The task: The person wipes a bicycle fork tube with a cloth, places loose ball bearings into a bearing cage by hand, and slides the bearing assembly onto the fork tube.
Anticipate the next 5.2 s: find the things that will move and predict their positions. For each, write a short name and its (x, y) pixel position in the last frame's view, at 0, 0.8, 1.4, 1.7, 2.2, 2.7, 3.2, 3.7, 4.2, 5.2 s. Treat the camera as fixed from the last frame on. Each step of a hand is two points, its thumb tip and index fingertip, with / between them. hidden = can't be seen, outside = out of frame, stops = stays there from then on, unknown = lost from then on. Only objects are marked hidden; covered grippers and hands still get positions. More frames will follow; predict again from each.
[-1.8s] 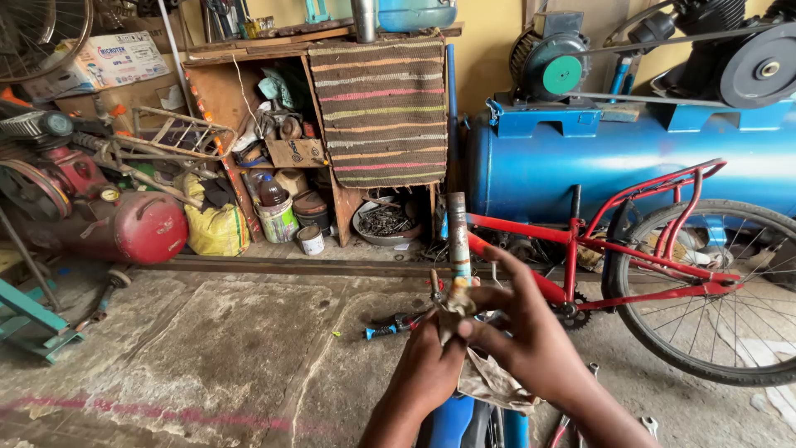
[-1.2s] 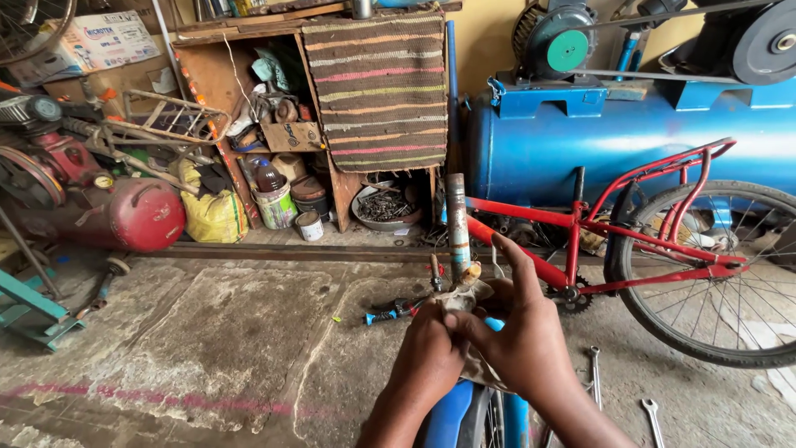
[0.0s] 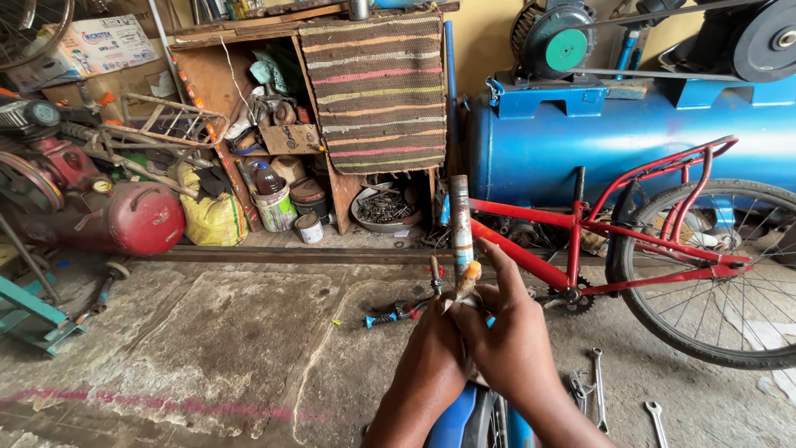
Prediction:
blue bicycle fork with front wheel: (473, 348) (471, 352) (475, 344) (470, 320) (473, 334) (471, 334) (470, 334) (469, 334) (468, 337) (592, 329)
dirty beige cloth: (463, 317) (486, 352) (488, 332) (585, 323) (606, 369) (632, 424) stops
left hand: (475, 322)/(476, 306) (483, 322)/(480, 303) (500, 348)/(474, 303) (471, 286)/(431, 261) (469, 255)/(481, 270) (464, 254)/(476, 263) (463, 252)/(478, 261) (463, 252)/(478, 260) (463, 255)/(477, 258) (630, 211)/(600, 212)
right hand: (456, 310)/(487, 237) (469, 296)/(469, 265) (476, 312)/(510, 228) (608, 266)/(670, 191) (534, 341)/(523, 295) (500, 347)/(490, 302) (490, 351)/(488, 302) (498, 345)/(493, 295) (505, 363)/(484, 316) (653, 313)/(632, 272)

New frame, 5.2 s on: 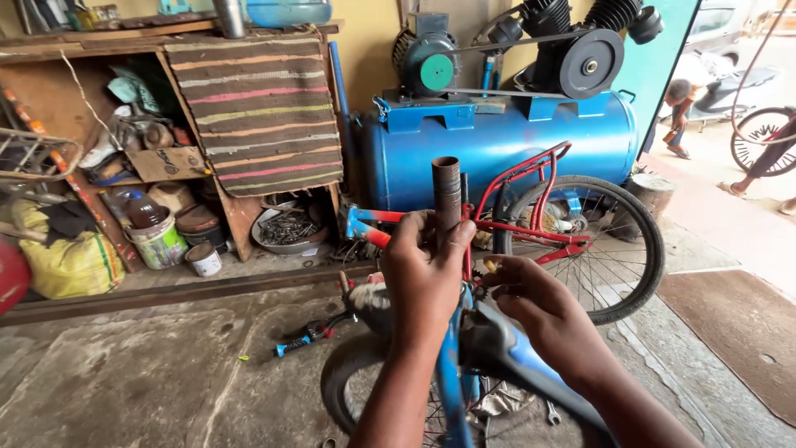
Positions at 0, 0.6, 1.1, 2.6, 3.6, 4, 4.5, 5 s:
blue bicycle fork with front wheel: (453, 326) (452, 297) (451, 301) (456, 298) (449, 300) (452, 299) (448, 299) (446, 297)
left hand: (470, 219)/(450, 222) (445, 227)/(430, 229) (441, 226)/(429, 231) (453, 225)/(430, 236) (447, 221)/(421, 237) (452, 223)/(426, 229) (448, 216)/(427, 230) (428, 213)/(435, 221)
right hand: (505, 302)/(488, 269) (477, 296)/(456, 260) (484, 287)/(454, 267) (497, 313)/(484, 253) (470, 328)/(466, 263) (487, 313)/(466, 271) (474, 320)/(459, 274) (476, 306)/(480, 249)

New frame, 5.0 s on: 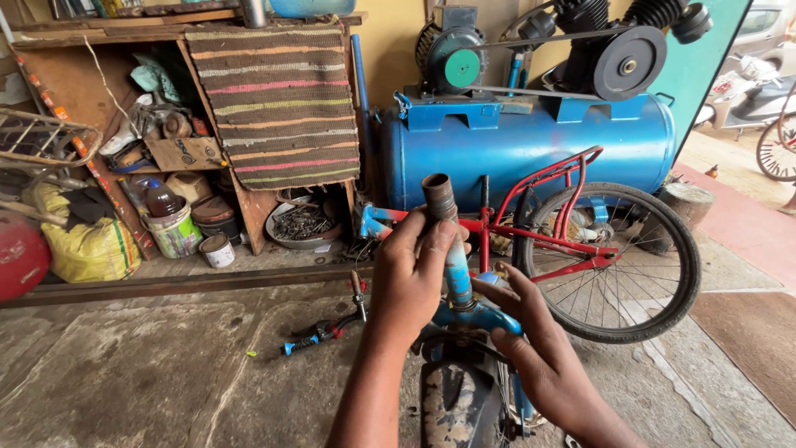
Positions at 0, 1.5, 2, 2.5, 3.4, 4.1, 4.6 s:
blue bicycle fork with front wheel: (465, 319) (471, 332) (492, 340) (501, 338) (488, 333) stops
left hand: (450, 223)/(457, 231) (469, 223)/(470, 221) (521, 220)/(504, 221) (513, 222)/(478, 232) (496, 221)/(467, 231) (487, 223)/(463, 230) (487, 223)/(462, 230)
right hand: (497, 329)/(504, 263) (513, 327)/(526, 258) (558, 346)/(576, 259) (537, 315)/(611, 219) (530, 315)/(549, 237) (535, 334)/(507, 272) (547, 321)/(505, 290)

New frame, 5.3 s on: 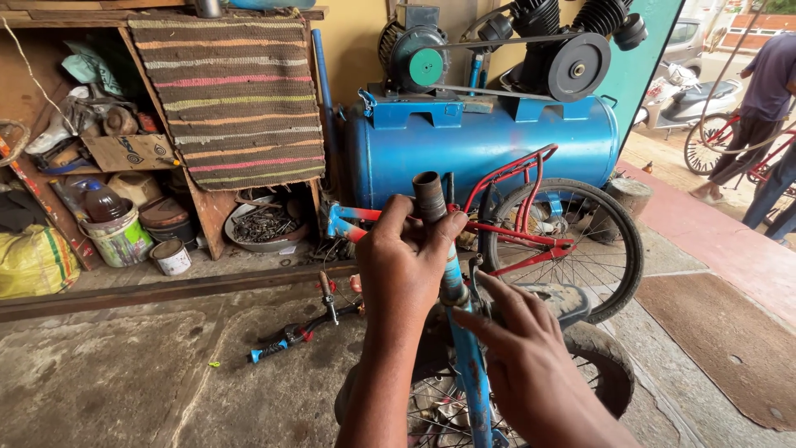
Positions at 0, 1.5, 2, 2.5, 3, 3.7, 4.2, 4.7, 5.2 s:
blue bicycle fork with front wheel: (463, 330) (499, 371) (472, 368) (447, 371) (446, 378) (435, 365) (482, 387) (515, 391) (546, 392)
left hand: (460, 215)/(433, 225) (546, 234)/(523, 260) (539, 258)/(513, 278) (501, 264)/(476, 276) (513, 279)/(481, 290) (487, 248)/(461, 267) (512, 250)/(499, 235) (562, 255)/(511, 234) (598, 237)/(557, 241)
right hand: (487, 341)/(451, 305) (491, 62)/(497, 184) (487, 182)/(481, 211) (502, 228)/(427, 187) (506, 195)/(455, 213) (446, 183)/(426, 199) (459, 165)/(487, 233) (504, 153)/(520, 244) (677, 32)/(593, 173)

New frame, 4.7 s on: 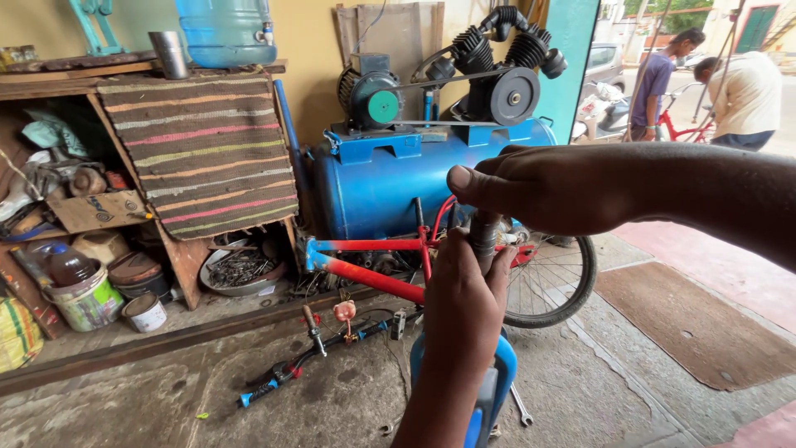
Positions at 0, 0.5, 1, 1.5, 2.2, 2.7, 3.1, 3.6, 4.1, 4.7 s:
blue bicycle fork with front wheel: (495, 358) (527, 349) (526, 345) (514, 349) (520, 359) (526, 354) (523, 347) (496, 324) (472, 307) (508, 343)
left hand: (514, 248)/(475, 238) (537, 231)/(509, 238) (513, 237)/(491, 221) (511, 234)/(489, 224) (525, 240)/(500, 238) (528, 239)/(507, 230) (524, 239)/(498, 233) (520, 236)/(499, 226) (506, 225)/(484, 213) (509, 233)/(493, 243)
right hand: (460, 177)/(482, 243) (549, 97)/(524, 185) (527, 242)/(496, 175) (532, 230)/(504, 193) (540, 208)/(493, 196) (517, 229)/(501, 234) (509, 213)/(481, 173) (516, 225)/(503, 211) (538, 230)/(476, 202) (507, 193)/(476, 156)

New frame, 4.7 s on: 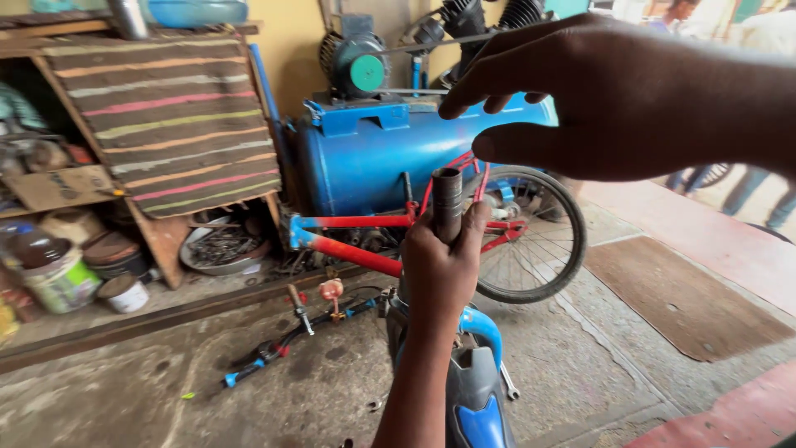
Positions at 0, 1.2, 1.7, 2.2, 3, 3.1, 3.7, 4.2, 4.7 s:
blue bicycle fork with front wheel: (470, 326) outside outside outside outside stops
small green packet: hidden hidden hidden hidden hidden hidden outside (678, 444) (660, 396)
left hand: (486, 203)/(470, 215) (138, 436)/(127, 418) outside/(185, 436) outside/(193, 445) (326, 274)/(331, 282) (396, 272)/(388, 285) (612, 390)/(631, 409) (591, 378)/(614, 403) (550, 346)/(582, 365)
right hand: (478, 155)/(445, 113) (289, 370)/(281, 342) (245, 394)/(233, 361) (286, 362)/(277, 329) (341, 228)/(338, 223) (408, 231)/(407, 222) outside outside (633, 445)/(631, 433)

